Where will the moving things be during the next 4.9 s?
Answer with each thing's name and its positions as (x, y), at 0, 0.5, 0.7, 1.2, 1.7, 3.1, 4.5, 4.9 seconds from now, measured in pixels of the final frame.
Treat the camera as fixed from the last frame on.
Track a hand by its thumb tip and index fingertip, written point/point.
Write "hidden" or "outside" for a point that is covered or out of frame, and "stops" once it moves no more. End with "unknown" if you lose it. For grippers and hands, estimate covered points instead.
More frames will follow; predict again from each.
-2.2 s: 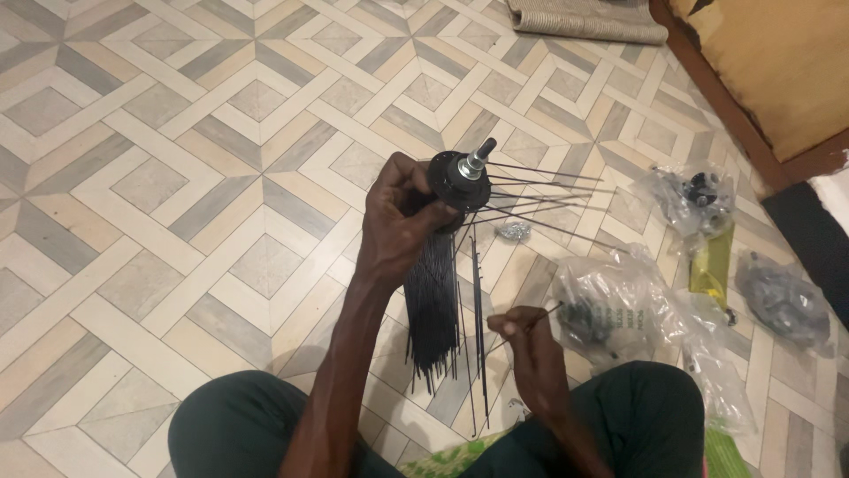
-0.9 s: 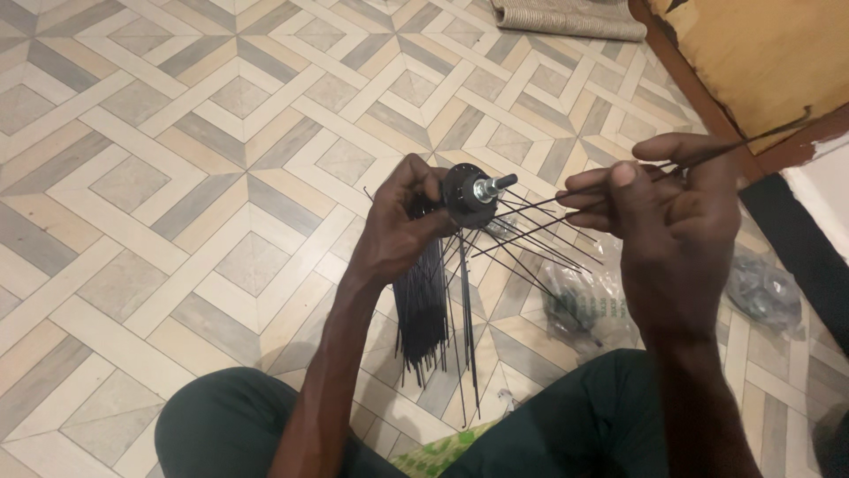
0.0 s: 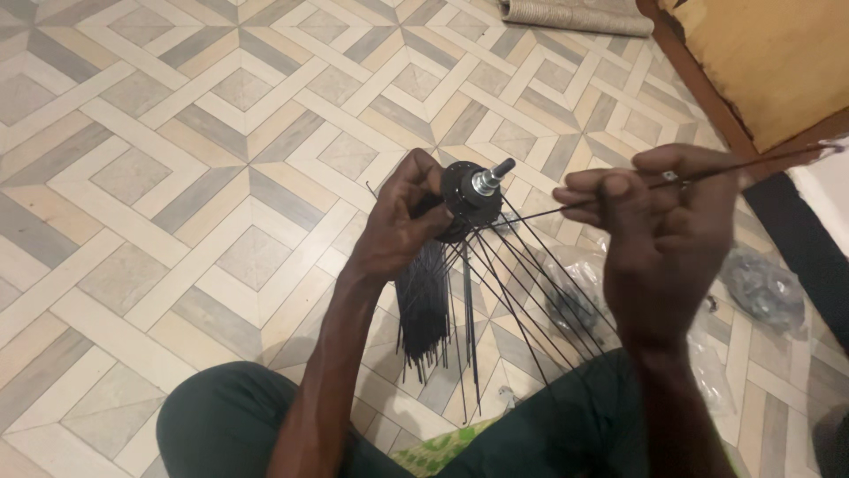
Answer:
black bicycle wheel hub with spokes: (470, 197) (468, 202) (458, 208) (434, 213) (437, 205) (457, 213) (557, 288) (547, 368)
few black spokes: (657, 183) (572, 199) hidden hidden hidden hidden hidden hidden
single black spoke: hidden hidden hidden hidden (482, 316) (604, 119) hidden hidden
left hand: (457, 212)/(432, 193) (460, 216)/(433, 195) (449, 220)/(417, 199) (423, 228)/(393, 199) (412, 223)/(396, 196) (432, 225)/(424, 196) (531, 291)/(546, 254) (590, 265)/(593, 297)
right hand: (623, 160)/(637, 151) (555, 221)/(558, 191) (582, 215)/(570, 209) (464, 305)/(470, 300) (475, 304)/(478, 290) (519, 231)/(516, 203) (523, 301)/(517, 266) (638, 170)/(631, 159)

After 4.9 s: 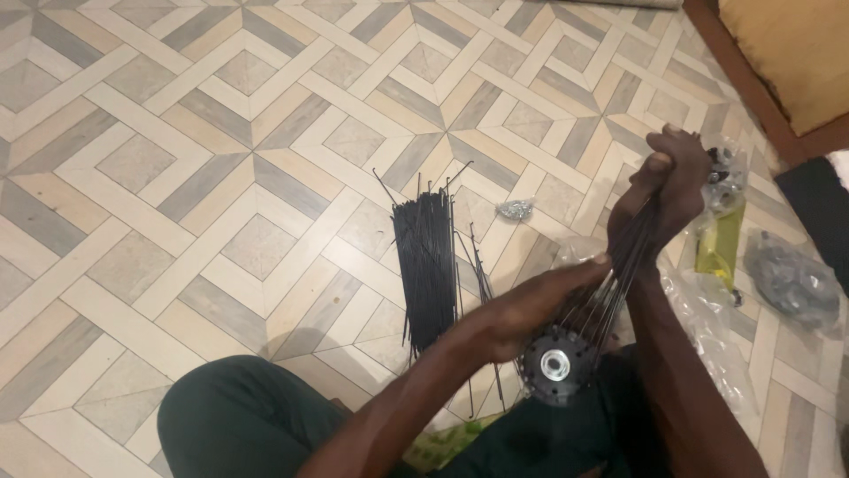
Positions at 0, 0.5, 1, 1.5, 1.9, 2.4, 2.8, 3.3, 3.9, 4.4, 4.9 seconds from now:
black bicycle wheel hub with spokes: (556, 365) (508, 329) (347, 214) (381, 221) (371, 220) (372, 218) (371, 214) (385, 216) (395, 215) (422, 228) (420, 225)
small bunch of black spokes: (487, 299) (487, 299) (487, 299) (487, 299) (487, 299) (487, 299) (487, 299) (479, 302) (536, 264) (510, 294) (657, 183)
left hand: (604, 259)/(607, 291) (535, 230)/(539, 236) (302, 150)/(330, 155) (327, 154)/(354, 160) (317, 157)/(342, 159) (320, 159)/(346, 168) (313, 160)/(338, 161) (327, 163)/(353, 170) (335, 161)/(359, 167) (363, 153)/(373, 151) (364, 146)/(375, 153)
right hand: (660, 157)/(652, 145) (496, 185)/(523, 146) (392, 251)/(384, 226) (395, 246)/(397, 236) (398, 253)/(396, 240) (411, 305)/(405, 294) (459, 283)/(494, 279) (477, 287)/(494, 276) (539, 262)/(534, 252) (495, 304)/(498, 288) (646, 171)/(655, 142)

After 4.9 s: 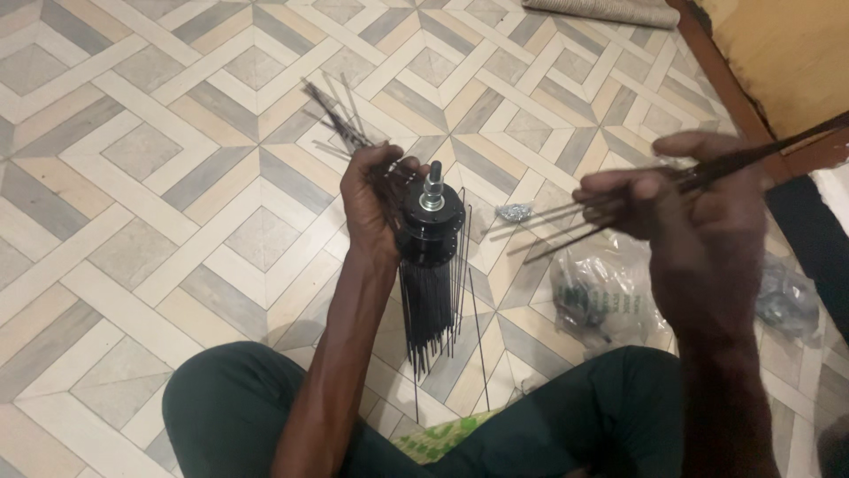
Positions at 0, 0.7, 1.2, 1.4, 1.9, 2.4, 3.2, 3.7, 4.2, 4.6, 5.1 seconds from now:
black bicycle wheel hub with spokes: (430, 223) (437, 231) (447, 225) (446, 225) (449, 213) (452, 212) (452, 213) (454, 220) (453, 222) (444, 224) (434, 227)
small bunch of black spokes: (670, 183) (600, 175) (625, 187) (626, 188) (643, 186) (600, 206) (636, 197) (628, 194) (574, 199) hidden hidden
single black spoke: (479, 336) (479, 336) (479, 336) (479, 336) (479, 336) (479, 336) (479, 336) (479, 336) (479, 336) (479, 336) (491, 313)
left hand: (380, 144)/(390, 152) (393, 148)/(404, 153) (390, 143)/(400, 147) (389, 144)/(399, 149) (374, 148)/(377, 142) (375, 157)/(375, 147) (373, 154)/(376, 148) (383, 148)/(390, 144) (383, 149)/(390, 145) (373, 149)/(385, 141) (361, 146)/(379, 140)
right hand: (652, 177)/(661, 151) (564, 193)/(565, 175) (586, 185)/(593, 167) (585, 185)/(588, 166) (604, 194)/(614, 165) (566, 209)/(581, 182) (606, 192)/(610, 177) (586, 198)/(584, 181) (518, 236)/(524, 193) (480, 272)/(490, 257) (490, 297)/(498, 283)

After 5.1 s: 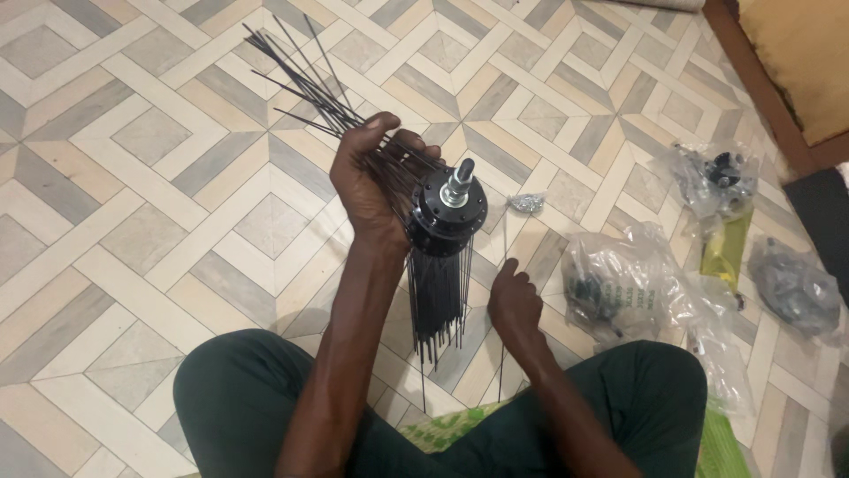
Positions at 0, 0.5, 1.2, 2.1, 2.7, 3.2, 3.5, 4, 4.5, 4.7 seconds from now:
black bicycle wheel hub with spokes: (447, 212) (443, 212) (450, 211) (451, 205) (436, 199) (440, 209) (442, 220) (437, 226) (450, 229) (446, 229)
single black spoke: (504, 303) (507, 276) (673, 214) hidden hidden hidden hidden hidden hidden hidden
small bunch of black spokes: hidden hidden hidden hidden hidden (544, 261) (551, 249) (717, 157) (683, 124) (679, 121)
left hand: (373, 128)/(391, 121) (369, 131)/(386, 125) (385, 134)/(389, 124) (377, 136)/(375, 121) (352, 128)/(358, 118) (373, 129)/(384, 118) (381, 134)/(401, 125) (388, 130)/(412, 125) (404, 137)/(424, 130) (401, 137)/(422, 131)
right hand: (503, 287)/(510, 273) (503, 280)/(505, 272) (650, 218)/(647, 207) (515, 228)/(526, 207) (488, 248)/(500, 234) (527, 263)/(532, 252) (535, 259)/(525, 251) (688, 148)/(698, 109) (615, 157)/(626, 117) (618, 149)/(626, 105)

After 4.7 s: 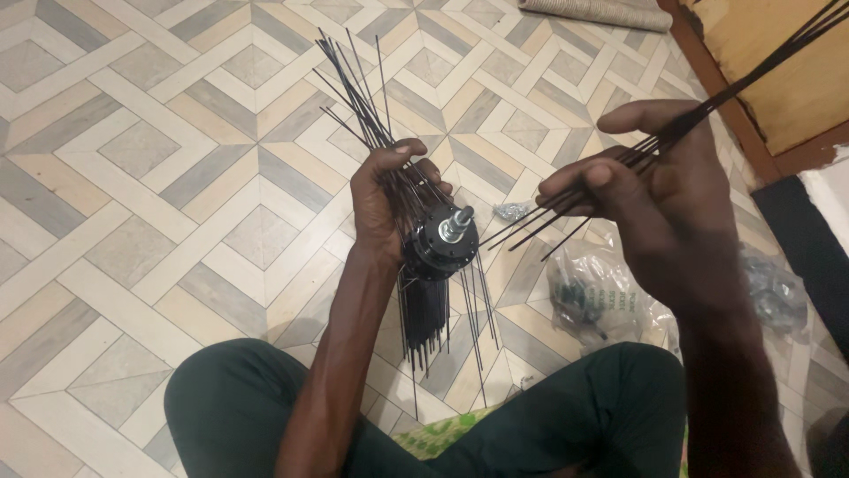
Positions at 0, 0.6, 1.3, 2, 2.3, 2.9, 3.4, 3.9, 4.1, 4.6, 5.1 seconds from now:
black bicycle wheel hub with spokes: (442, 240) (448, 247) (452, 229) (456, 232) (450, 221) (449, 211) (450, 212) (456, 218) (454, 218) (457, 221) (445, 212)
small bunch of black spokes: (657, 141) (587, 144) (655, 139) (571, 167) (680, 142) (649, 154) (658, 156) (634, 144) (612, 165) (544, 184) hidden
left hand: (398, 153)/(417, 147) (411, 156)/(426, 152) (393, 148)/(403, 138) (400, 150)/(408, 140) (382, 147)/(388, 133) (376, 151)/(374, 134) (379, 149)/(377, 133) (391, 151)/(386, 135) (388, 151)/(388, 134) (391, 151)/(391, 136) (371, 143)/(366, 122)
right hand: (603, 166)/(609, 126) (551, 176)/(536, 160) (599, 159)/(602, 132) (546, 208)/(538, 196) (615, 181)/(605, 156) (591, 180)/(604, 157) (598, 175)/(612, 158) (575, 179)/(582, 166) (586, 174)/(583, 166) (536, 233)/(526, 212) (499, 278)/(499, 269)

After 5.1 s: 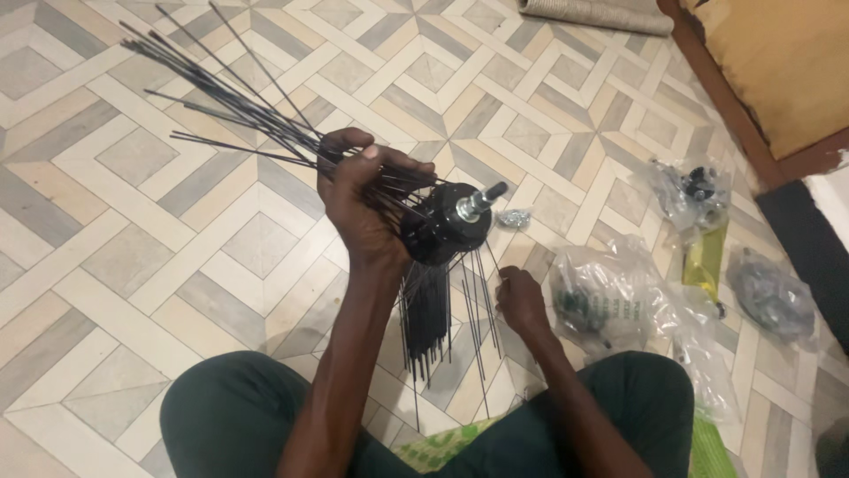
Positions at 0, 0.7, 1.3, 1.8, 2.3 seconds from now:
black bicycle wheel hub with spokes: (446, 223) (429, 233) (437, 214) (374, 196) (369, 194)
few loose black spokes: (488, 296) (488, 296) (488, 296) (484, 295) (482, 260)
left hand: (372, 154)/(366, 132) (378, 146)/(379, 127) (376, 153)/(378, 151) (329, 134)/(316, 145) (321, 133)/(305, 146)
right hand: (501, 285)/(500, 276) (484, 330)/(432, 333) (514, 292)/(523, 246) (471, 282)/(500, 274) (485, 272)/(492, 255)

